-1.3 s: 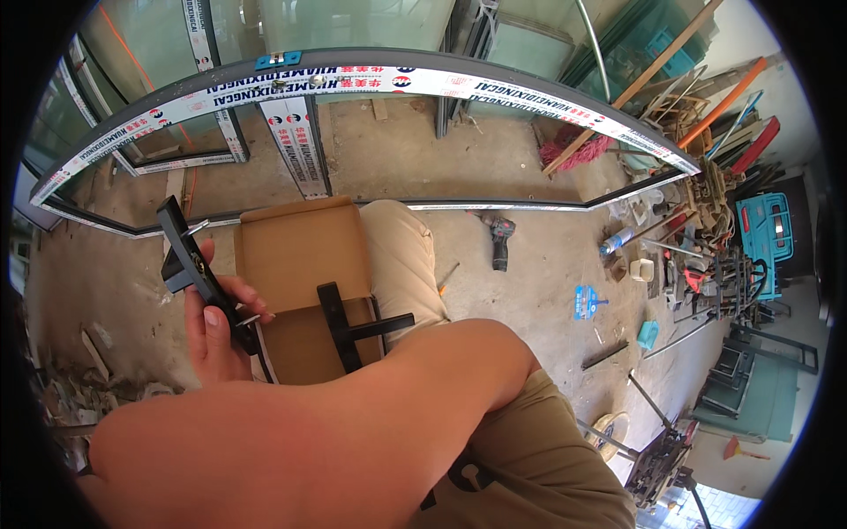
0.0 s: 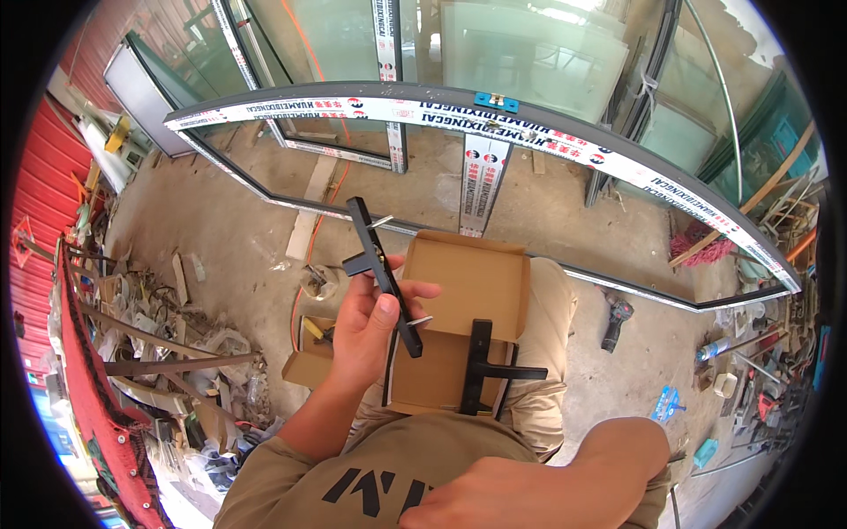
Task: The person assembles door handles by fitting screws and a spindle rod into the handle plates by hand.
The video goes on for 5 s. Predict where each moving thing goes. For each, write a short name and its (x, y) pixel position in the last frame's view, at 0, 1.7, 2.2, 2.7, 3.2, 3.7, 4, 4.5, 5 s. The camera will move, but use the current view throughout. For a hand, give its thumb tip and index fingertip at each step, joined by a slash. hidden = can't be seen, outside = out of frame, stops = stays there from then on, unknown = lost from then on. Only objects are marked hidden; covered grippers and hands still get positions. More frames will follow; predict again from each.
black door handle with mounting posts: (380, 274) (351, 272) (355, 268) (360, 290) (350, 321) (349, 329) (347, 328) (356, 329) hidden
black door handle with thumb-turn: (480, 368) (466, 364) (474, 363) (493, 354) (472, 379) (455, 365) (450, 362) (448, 338) (448, 338)
left hand: (387, 295)/(397, 258) (364, 287)/(370, 271) (370, 282)/(373, 263) (374, 310)/(379, 286) (377, 349)/(374, 317) (375, 355)/(372, 321) (369, 349)/(373, 320) (376, 342)/(379, 320) unknown
right hand: outside (491, 369)/(502, 350) (462, 399)/(491, 383) (484, 380)/(500, 368) (476, 403)/(487, 389) (466, 389)/(475, 361) (476, 383)/(481, 362) (465, 418)/(464, 415) (463, 417)/(461, 412)

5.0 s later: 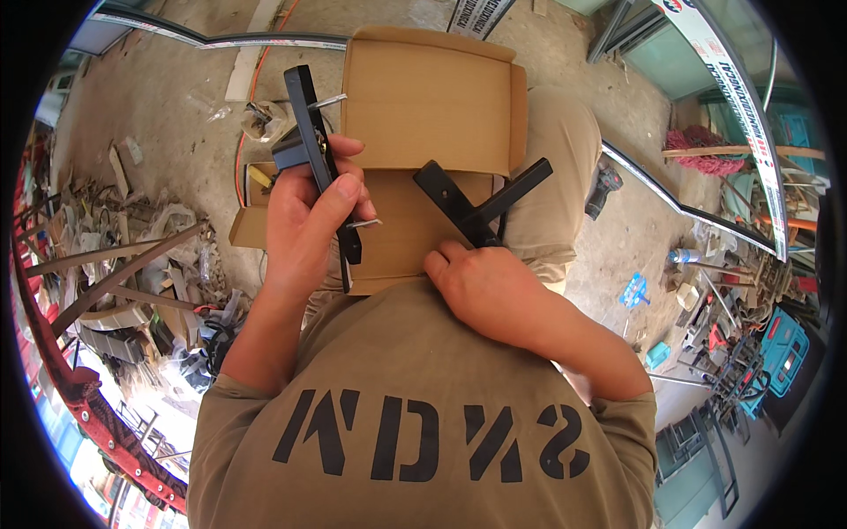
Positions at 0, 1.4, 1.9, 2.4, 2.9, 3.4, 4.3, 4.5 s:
black door handle with mounting posts: hidden (322, 159) (327, 162) (323, 163) (330, 164) (332, 164) (347, 156) (339, 151)
brass square spindle rod: hidden (446, 289) (400, 250) (399, 255) hidden hidden hidden (476, 217)
thin flat silver metal pin: hidden (429, 240) (398, 179) (391, 202) (374, 214) (372, 214) (387, 212) (380, 199)
right hand: (453, 283)/(451, 276) (436, 260)/(439, 255) (412, 198)/(412, 207) (398, 226)/(408, 223) (384, 226)/(394, 215) (381, 224)/(396, 217) (387, 221)/(403, 207) (468, 165)/(465, 165)

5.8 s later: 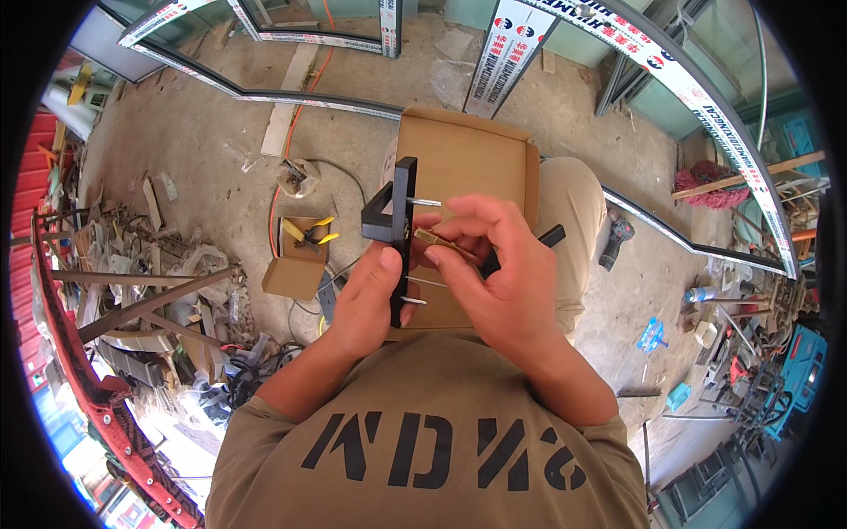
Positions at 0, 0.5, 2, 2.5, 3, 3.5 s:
black door handle with mounting posts: (398, 238) (397, 242) (394, 248) (309, 218) (330, 223) (304, 185)
black door handle with thumb-turn: (492, 262) (492, 262) (492, 262) (492, 262) (548, 230) (600, 261)
brass square spindle rod: (445, 245) (428, 242) (411, 250) (335, 220) (355, 230) (333, 194)
thin flat silver metal pin: (425, 282) (424, 287) (418, 297) (346, 279) (372, 279) (348, 246)
left hand: (383, 242)/(423, 218) (387, 248)/(425, 221) (378, 255)/(426, 237) (342, 233)/(348, 212) (365, 244)/(367, 224) (321, 207)/(348, 178)
right hand: (438, 252)/(456, 206) (425, 255)/(453, 237) (417, 281)/(430, 266) (542, 268)/(535, 243) (554, 242)/(565, 232) (584, 199)/(584, 203)

